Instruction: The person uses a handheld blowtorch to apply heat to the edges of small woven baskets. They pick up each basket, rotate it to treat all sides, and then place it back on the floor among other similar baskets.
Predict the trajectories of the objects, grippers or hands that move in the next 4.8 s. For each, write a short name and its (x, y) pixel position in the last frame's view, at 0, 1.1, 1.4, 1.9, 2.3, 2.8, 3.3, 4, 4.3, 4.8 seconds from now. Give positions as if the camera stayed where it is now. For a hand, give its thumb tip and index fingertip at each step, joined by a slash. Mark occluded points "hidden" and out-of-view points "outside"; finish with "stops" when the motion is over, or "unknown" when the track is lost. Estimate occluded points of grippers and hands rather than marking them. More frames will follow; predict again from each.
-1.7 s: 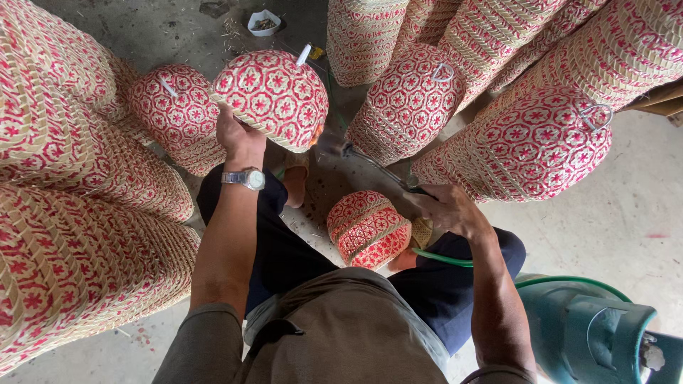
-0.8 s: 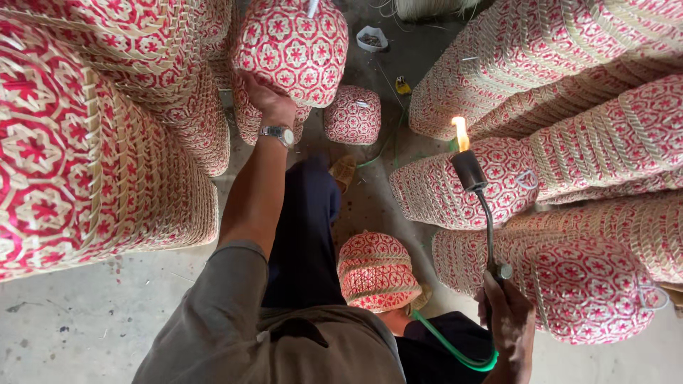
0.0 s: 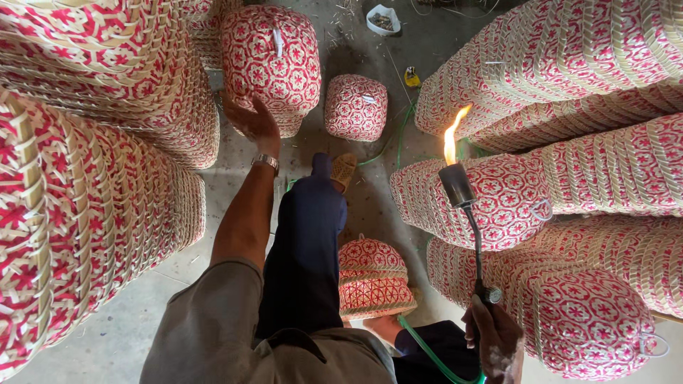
gas blowtorch with green hose: (476, 235) (468, 242) (468, 243) (477, 251) (482, 257) (514, 292) (522, 285) (491, 289) (499, 289) (511, 279)
red-patterned woven basket: (271, 60) (270, 55) (276, 53) (297, 66) stops
red-patterned woven basket: (371, 267) (371, 267) (371, 267) (371, 267) (371, 267) (367, 234) (403, 203) (400, 103) (401, 107) (405, 130)
left hand: (262, 87)/(220, 89) (309, 96)/(317, 53) (308, 81)/(321, 64) (355, 162)/(356, 137) (382, 276)/(389, 235) (365, 270)/(376, 251) (375, 208)/(378, 202) (371, 170)/(364, 133) (376, 174)/(373, 136) (374, 167)/(384, 139)
right hand: (478, 301)/(466, 316) (467, 305)/(458, 321) (465, 304)/(457, 320) (471, 312)/(462, 326) (475, 320)/(469, 318) (495, 347)/(493, 339) (501, 349)/(497, 345) (491, 344)/(496, 333) (490, 339)/(498, 334) (501, 332)/(502, 334)

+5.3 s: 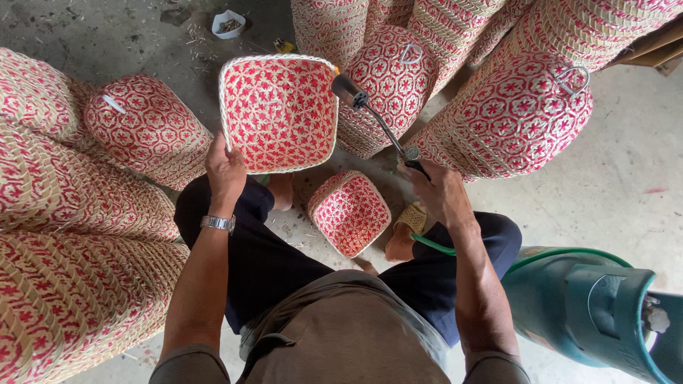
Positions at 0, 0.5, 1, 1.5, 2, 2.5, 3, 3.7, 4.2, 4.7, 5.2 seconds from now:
gas blowtorch with green hose: (384, 127) (348, 122) (372, 134) (394, 109) (432, 88) (399, 87) (339, 177) (337, 170) (340, 164) (343, 152) (356, 159)
red-patterned woven basket: (279, 114) (302, 126) (300, 128) (313, 121) (344, 134) (349, 183) (320, 141) (298, 124) (277, 114) (273, 110) (262, 101)
left hand: (235, 149)/(229, 121) (254, 150)/(246, 117) (253, 149)/(246, 120) (285, 164)/(281, 147) (328, 194)/(323, 179) (300, 177)/(299, 163) (284, 171)/(281, 158) (271, 168)/(265, 155) (262, 169)/(241, 151) (265, 167)/(239, 154) (260, 156)/(239, 146)
right hand: (407, 172)/(410, 175) (382, 169)/(382, 166) (392, 179)/(399, 180) (389, 169)/(404, 176) (403, 144)/(410, 156) (399, 147)/(412, 148) (360, 200)/(364, 192) (354, 198)/(362, 191) (355, 192)/(361, 183) (357, 182)/(369, 180) (371, 195)/(381, 186)

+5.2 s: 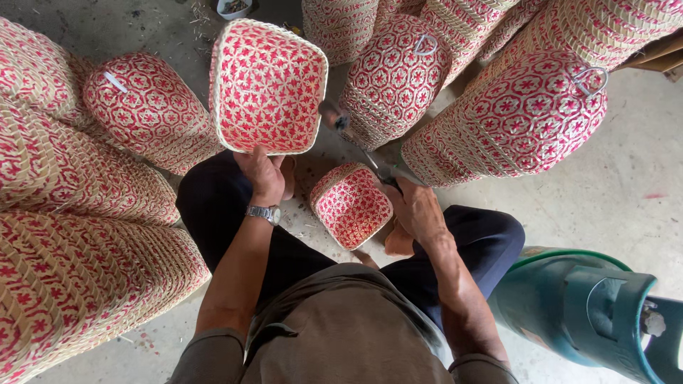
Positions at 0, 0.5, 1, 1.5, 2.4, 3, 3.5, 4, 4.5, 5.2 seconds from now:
gas blowtorch with green hose: (364, 150) (382, 142) (383, 134) (368, 148) (379, 132) (346, 138) (374, 143) (384, 146) (368, 149) (388, 130)
red-patterned woven basket: (269, 87) (273, 82) (288, 93) (301, 103) (295, 121) (325, 127) (300, 113) (266, 102) (264, 106) (298, 123)
left hand: (264, 144)/(243, 133) (261, 137)/(245, 123) (258, 128)/(249, 114) (265, 127)/(259, 120) (252, 119)/(252, 108) (280, 126)/(274, 119) (257, 105)/(252, 95) (256, 84)/(258, 62) (271, 106)/(231, 78) (263, 117)/(265, 122)
right hand: (379, 188)/(388, 179) (396, 178)/(402, 173) (400, 174)/(406, 174) (383, 176)/(389, 171) (400, 173)/(406, 183) (372, 176)/(376, 171) (401, 186)/(402, 190) (414, 189)/(419, 204) (398, 186)/(402, 196) (415, 169)/(414, 178)

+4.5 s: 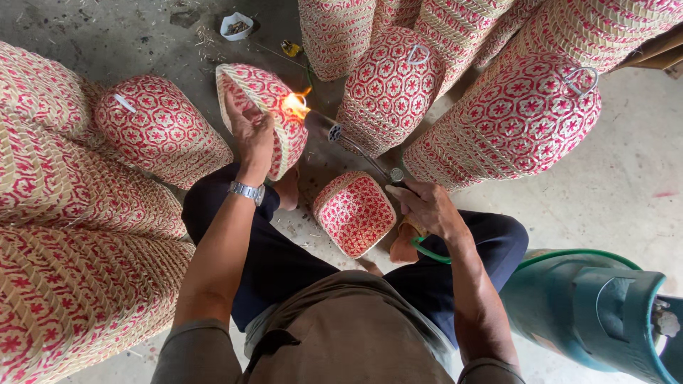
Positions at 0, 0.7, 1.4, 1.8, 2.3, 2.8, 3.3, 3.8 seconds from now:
gas blowtorch with green hose: (366, 156) (384, 137) (406, 132) (413, 130) (401, 132) (393, 140) (369, 162) (395, 132)
red-patterned woven basket: (265, 117) (298, 133) (277, 130) (265, 119) (253, 98) (253, 77) (257, 72) (255, 83)
left hand: (271, 117)/(231, 92) (264, 128)/(266, 132) (213, 116)/(218, 122) (188, 114)/(199, 121) (193, 116)/(211, 101) (199, 115)/(220, 96) (210, 118)/(229, 101) (191, 105)/(205, 119)
right hand: (396, 191)/(401, 200) (412, 173)/(412, 182) (440, 166)/(446, 192) (448, 169)/(450, 194) (439, 172)/(443, 193) (427, 181)/(430, 202) (403, 195)/(406, 208) (428, 180)/(433, 196)

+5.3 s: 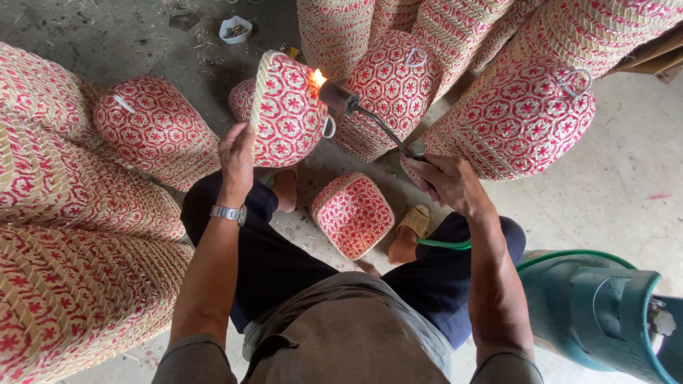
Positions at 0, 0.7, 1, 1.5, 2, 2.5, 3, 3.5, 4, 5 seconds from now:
gas blowtorch with green hose: (386, 128) (363, 170) (368, 167) (389, 139) (397, 139) (409, 129) (360, 157) (387, 127) (390, 131) (378, 130)
red-patterned woven basket: (288, 110) (254, 113) (247, 109) (252, 96) (251, 102) (264, 105) (233, 96) (123, 81) (100, 117) (94, 121)
left hand: (250, 126)/(259, 129) (231, 129)/(238, 118) (218, 130)/(228, 120) (197, 112)/(204, 107) (185, 119)/(200, 107) (202, 121)/(213, 112) (219, 113)/(224, 108) (141, 119)/(147, 108) (117, 150)/(102, 168) (168, 125)/(119, 110)
right hand: (415, 163)/(420, 184) (398, 199)/(399, 200) (404, 196)/(405, 198) (424, 173)/(429, 190) (432, 173)/(439, 194) (436, 158)/(436, 182) (401, 181)/(410, 191) (417, 174)/(417, 197) (418, 180)/(416, 197) (402, 175)/(404, 193)

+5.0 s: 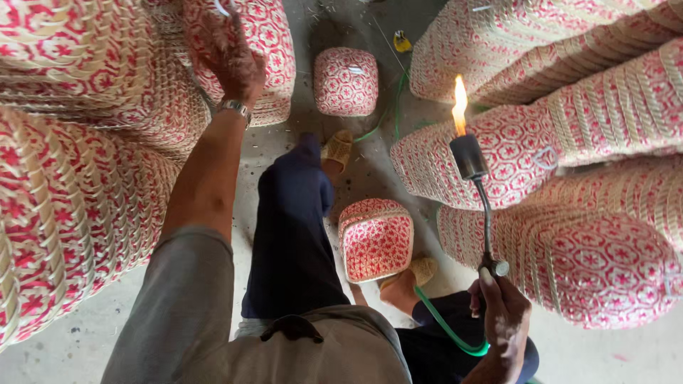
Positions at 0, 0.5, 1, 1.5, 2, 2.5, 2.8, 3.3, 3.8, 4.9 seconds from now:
gas blowtorch with green hose: (487, 213) (497, 236) (488, 228) (425, 202) (432, 214) (436, 210) (489, 221) (520, 237) (512, 240) (489, 230)
red-patterned woven basket: (241, 45) (275, 38) stops
red-patterned woven basket: (376, 241) (376, 241) (370, 223) (414, 232) (424, 279) (440, 282) (505, 308) (570, 348) outside outside
red-patterned woven basket: hidden hidden (365, 227) (384, 248) (384, 284) (386, 280) (358, 250) (359, 137) (390, 79) (390, 83)
left hand: (268, 55)/(233, 11) (385, 218)/(385, 187) (343, 211)/(341, 203) (375, 209)/(359, 207) (375, 229)/(378, 211) (370, 234)/(367, 235) (338, 240)/(333, 231) (333, 182)/(332, 164) (365, 147)/(363, 131) (352, 150)/(344, 135)
right hand: (486, 274)/(474, 289) (490, 296)/(479, 302) (477, 290)/(474, 290) (405, 261)/(408, 254) (409, 272)/(421, 255) (416, 268)/(427, 262) (454, 268)/(469, 264) (477, 280)/(494, 278) (493, 303)/(496, 293) (489, 286)/(498, 274)

